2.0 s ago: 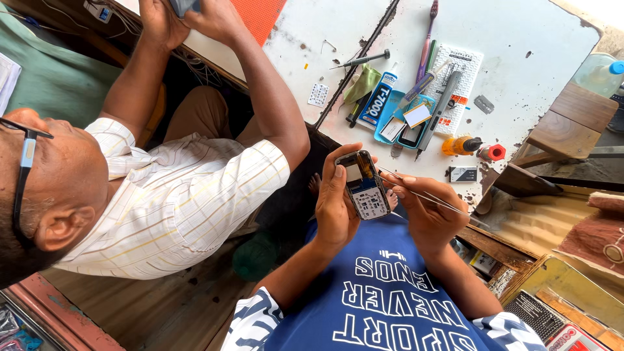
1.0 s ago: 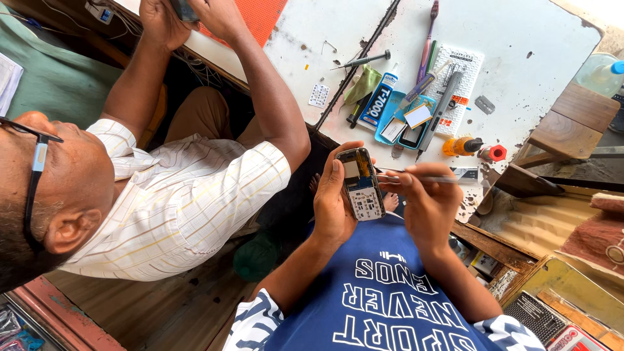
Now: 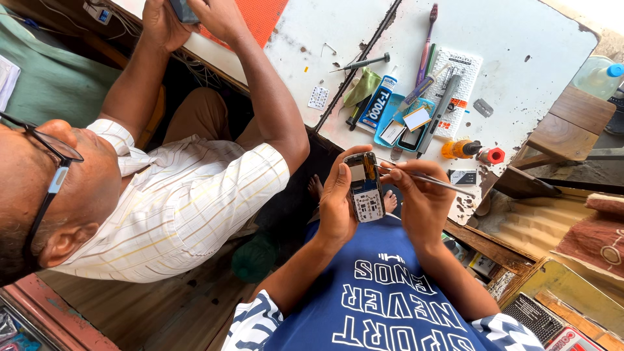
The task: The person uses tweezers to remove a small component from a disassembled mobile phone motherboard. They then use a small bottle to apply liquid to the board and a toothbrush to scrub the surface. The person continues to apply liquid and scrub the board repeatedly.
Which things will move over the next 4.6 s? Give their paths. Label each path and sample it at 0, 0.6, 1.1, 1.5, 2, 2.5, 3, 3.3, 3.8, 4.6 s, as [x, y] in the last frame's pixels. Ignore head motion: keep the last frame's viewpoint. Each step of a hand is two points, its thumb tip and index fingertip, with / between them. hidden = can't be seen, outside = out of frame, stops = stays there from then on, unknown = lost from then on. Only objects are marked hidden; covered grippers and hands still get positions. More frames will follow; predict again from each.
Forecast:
blue phone motherboard: [365, 186] [365, 187] [360, 192] [346, 188] [335, 183] [328, 183] [322, 180] [317, 182] [323, 180] [308, 177]
grey phone housing frame: [369, 184] [369, 184] [372, 187] [355, 187] [346, 180] [352, 175] [395, 156] [393, 165] [373, 169] [368, 152]
silver tweezers: [427, 179] [421, 182] [419, 182] [401, 163] [374, 161] [347, 158] stops
white keypad dome sheet: [369, 206] [368, 205] [362, 210] [347, 211] [336, 203] hidden hidden hidden hidden hidden
left hand: [340, 164]/[366, 149] [340, 162]/[365, 150] [357, 165]/[358, 144] [364, 188]/[351, 151] [350, 177]/[340, 144] [331, 174]/[342, 132] [308, 170]/[335, 131] [303, 176]/[335, 127] [299, 148]/[340, 123] [277, 148]/[318, 123]
right hand: [397, 175]/[402, 166] [395, 178]/[402, 169] [388, 175]/[393, 166] [403, 159]/[420, 140] [391, 172]/[396, 169] [367, 195]/[373, 166] [405, 176]/[414, 155] [410, 172]/[411, 160] [381, 186]/[380, 171] [373, 172]/[371, 154]

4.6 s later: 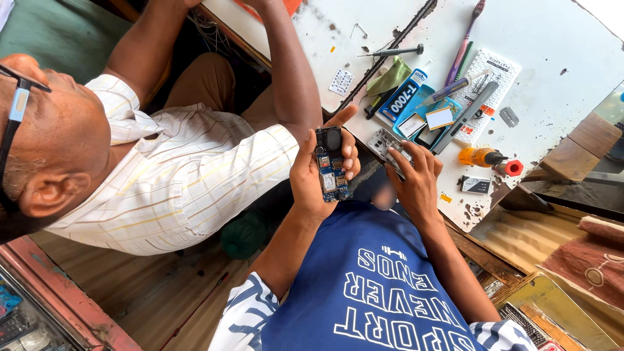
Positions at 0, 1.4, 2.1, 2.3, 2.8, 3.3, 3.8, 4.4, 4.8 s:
blue phone motherboard: [332, 165] [357, 173] [352, 158] [353, 158] [353, 160] [355, 162] [363, 164] [342, 171] [335, 180]
grey phone housing frame: [389, 147] [385, 133] stops
left hand: [306, 128]/[351, 109] [342, 143]/[373, 143] [329, 137]/[358, 132] [331, 137]/[361, 132] [331, 138]/[361, 135] [332, 150]/[363, 134] [352, 165]/[369, 141] [319, 142]/[345, 138] [317, 152]/[339, 149]
right hand: [388, 168]/[390, 150] [356, 183]/[358, 169] [352, 186]/[351, 167] [355, 184]/[353, 170] [353, 187]/[354, 173] [357, 189]/[362, 175] [364, 185]/[366, 176] [410, 140]/[418, 137] [421, 101]/[426, 98]

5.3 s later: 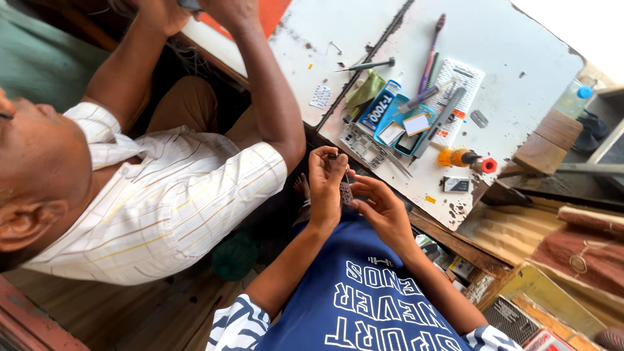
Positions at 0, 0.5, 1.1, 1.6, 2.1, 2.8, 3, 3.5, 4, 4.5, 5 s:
blue phone motherboard: [344, 183] [359, 178] [354, 170] [358, 168] [357, 163] [351, 164] stops
white keypad dome sheet: [346, 195] [362, 194] [358, 187] [364, 179] hidden hidden hidden hidden hidden hidden hidden
left hand: [342, 156]/[336, 149] [336, 151]/[365, 141] [322, 146]/[355, 134] [347, 156]/[346, 124] [365, 162]/[346, 122] [369, 168]/[345, 130] [371, 172]/[349, 135] stops
right hand: [354, 204]/[354, 179] [418, 188]/[428, 179] [453, 163]/[495, 151] [363, 197]/[373, 183] [372, 191]/[372, 183] [374, 196]/[371, 187] stops

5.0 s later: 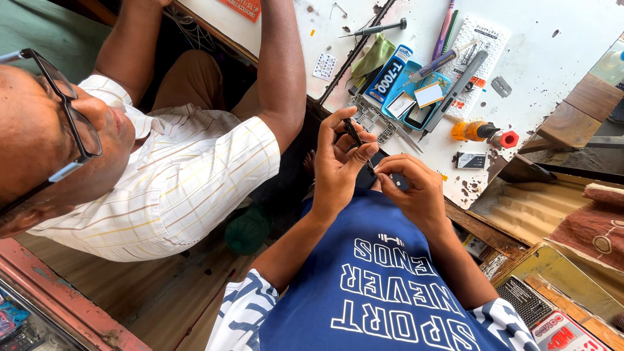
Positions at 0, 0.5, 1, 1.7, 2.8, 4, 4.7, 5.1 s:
blue phone motherboard: [359, 144] [364, 145] [340, 152] [325, 153] [309, 145] [403, 165] [414, 176] [413, 177]
black tweezers: hidden hidden hidden hidden [394, 77] [522, 199] [500, 199] [497, 199]
white keypad dome sheet: hidden hidden hidden hidden [328, 157] [417, 187] [427, 197] [427, 197]
green cloth: [373, 58] [373, 58] [373, 58] [368, 45] [376, 50] stops
left hand: [378, 149]/[356, 111] [385, 168]/[350, 110] [359, 168]/[322, 120] [348, 170]/[308, 124] [325, 157]/[281, 109] [406, 194]/[384, 105] [409, 207]/[402, 127] [409, 208]/[404, 131]
right hand: [380, 178]/[380, 170] [382, 179]/[386, 169] [393, 171]/[391, 166] [391, 59]/[371, 53] [416, 82]/[410, 73] [473, 192]/[497, 180] [463, 191]/[475, 182] [458, 192]/[472, 184]

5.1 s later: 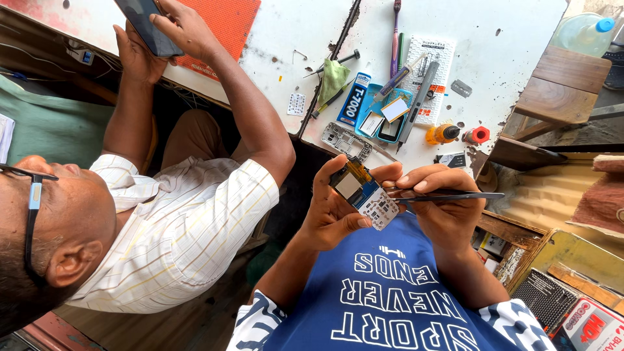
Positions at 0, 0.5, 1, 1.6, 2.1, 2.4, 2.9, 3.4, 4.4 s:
blue phone motherboard: [364, 194] [347, 181] [340, 176] [340, 182] [339, 180] [338, 180] [332, 179] [335, 180] [345, 185]
black tweezers: [449, 197] [465, 205] [441, 233] [418, 242] [419, 239] [416, 239] [419, 239] [415, 235] [410, 215]
white keypad dome sheet: [379, 210] [366, 197] [359, 190] [359, 188] [358, 186] [357, 186] [353, 184] [355, 183] [362, 186]
left hand: [368, 222]/[343, 155] [356, 207]/[318, 139] [349, 197]/[307, 137] [356, 203]/[304, 161] [356, 202]/[304, 159] [356, 201]/[302, 160] [352, 198]/[298, 164] [358, 198]/[303, 166] [366, 198]/[321, 168]
right hand: [413, 197]/[424, 187] [418, 198]/[434, 187] [403, 224]/[403, 216] [382, 231]/[389, 216] [383, 232]/[389, 216] [384, 229]/[387, 217] [387, 228]/[395, 217] [383, 223]/[387, 216] [379, 204]/[384, 192]

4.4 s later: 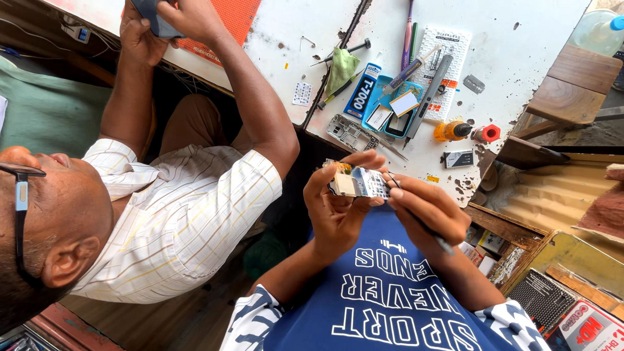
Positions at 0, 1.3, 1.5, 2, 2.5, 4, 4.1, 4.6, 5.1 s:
blue phone motherboard: [357, 182] [341, 173] [341, 174] [340, 175] [349, 173] [354, 166] [357, 167] [363, 177] [353, 168]
black tweezers: [421, 216] [424, 221] [425, 221] [422, 220] [431, 219] [414, 199] [417, 198] [441, 181] [403, 184]
white keypad dome sheet: [374, 184] [362, 176] [362, 177] [359, 175] [367, 176] [369, 175] [372, 177] [389, 182] [365, 172]
left hand: [377, 196]/[334, 164] [361, 191]/[307, 155] [362, 192]/[308, 157] [363, 191]/[312, 165] [368, 192]/[326, 153] [377, 196]/[330, 131] [378, 198]/[336, 134] [381, 204]/[340, 141] [361, 177]/[335, 137]
right hand: [389, 202]/[396, 191] [393, 215]/[407, 196] [394, 214]/[408, 196] [389, 215]/[403, 201] [399, 210]/[411, 200] [382, 196]/[389, 188] [385, 198]/[392, 194] [408, 182]/[424, 176] [375, 196]/[387, 176]

